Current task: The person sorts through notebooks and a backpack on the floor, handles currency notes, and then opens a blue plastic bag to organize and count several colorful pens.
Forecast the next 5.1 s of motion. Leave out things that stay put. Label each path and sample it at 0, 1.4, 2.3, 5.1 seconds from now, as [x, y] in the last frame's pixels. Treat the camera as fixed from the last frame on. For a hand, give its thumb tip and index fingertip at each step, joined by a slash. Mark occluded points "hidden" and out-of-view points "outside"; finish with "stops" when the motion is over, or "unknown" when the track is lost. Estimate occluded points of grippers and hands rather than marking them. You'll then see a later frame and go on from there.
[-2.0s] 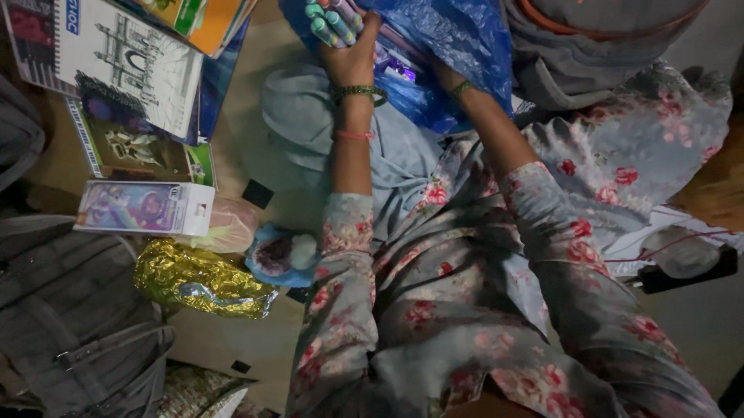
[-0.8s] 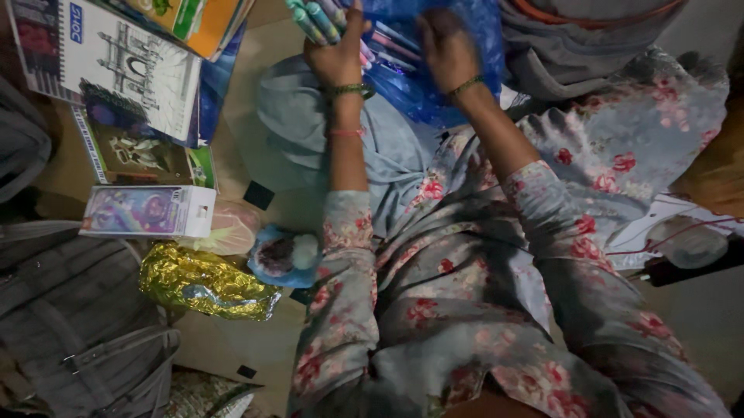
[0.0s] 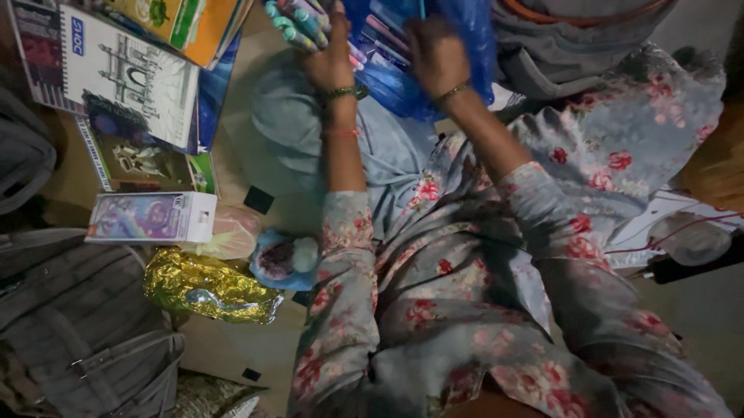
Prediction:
bunch of pastel markers: [300, 23] [415, 82] [578, 124] hidden
blue plastic bag: [407, 52] [386, 36] stops
left hand: [338, 10]/[338, 28] [457, 86]/[439, 71] [564, 112]/[575, 100] unknown
right hand: [412, 36]/[409, 25] [470, 79]/[439, 78] [574, 108]/[591, 101] unknown

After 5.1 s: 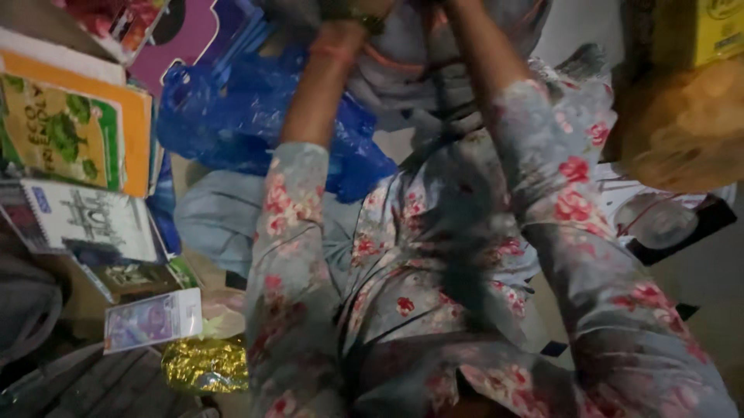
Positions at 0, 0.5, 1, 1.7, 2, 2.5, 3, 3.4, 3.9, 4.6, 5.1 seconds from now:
blue plastic bag: [265, 122] [265, 122] [265, 122] [265, 134] [290, 121] [302, 121] [300, 118] [297, 122] [251, 181] stops
light blue pen: hidden hidden hidden hidden hidden hidden hidden hidden [297, 153] [322, 178] [319, 160]
grey backpack with orange trim: hidden hidden [407, 66] [350, 166] stops

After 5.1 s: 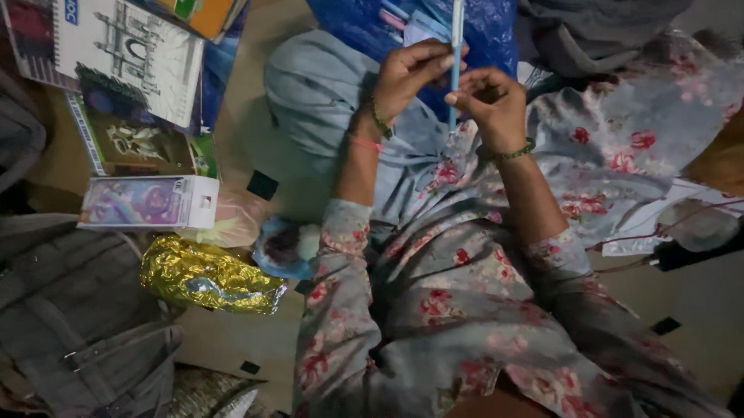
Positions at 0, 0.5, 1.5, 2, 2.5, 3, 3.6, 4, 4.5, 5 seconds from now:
blue plastic bag: [421, 35] [421, 35] [441, 48] [445, 52] [446, 51] [455, 52] [426, 40] [426, 40] [426, 40] [443, 54]
light blue pen: [456, 60] [449, 66] [400, 48] [387, 41] [383, 41] [378, 46] [399, 48] [428, 51] [430, 59] [397, 34]
pink pen: [393, 20] [393, 20] hidden hidden hidden hidden [441, 60] [450, 57] [439, 58] [406, 32]
left hand: [447, 61]/[461, 52] [445, 52]/[459, 37] [390, 13]/[406, 8] [364, 9]/[387, 14] [358, 14]/[377, 15] [352, 24]/[366, 12] [385, 14]/[404, 1] [427, 31]/[443, 2] [438, 44]/[444, 10] [385, 13]/outside
right hand: [451, 96]/[461, 83] [442, 99]/[457, 88] [450, 37]/[450, 24] [441, 50]/[450, 41] [436, 44]/[446, 30] [405, 43]/[415, 36] [444, 50]/[443, 49] [452, 35]/[463, 21] [460, 21]/[460, 15] [462, 28]/[463, 20]

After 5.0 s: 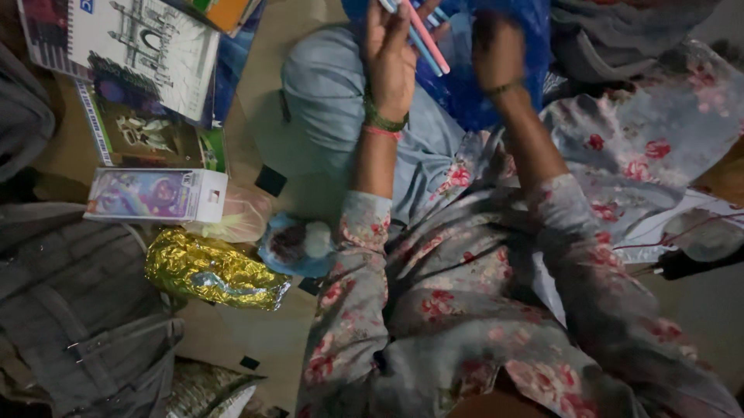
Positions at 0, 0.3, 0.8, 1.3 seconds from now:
blue plastic bag: [459, 56] [464, 53] [453, 32] [453, 32]
light blue pen: [413, 33] [410, 34] [411, 34] [469, 38]
pink pen: [423, 31] [420, 34] [420, 34] [481, 36]
mint green pen: hidden hidden [470, 69] [495, 39]
left hand: [402, 11]/outside [397, 12]/outside [399, 16]/outside [481, 58]/[490, 27]
right hand: [478, 28]/[480, 19] [432, 38]/[431, 29] [464, 87]/[458, 71] [477, 118]/[486, 76]

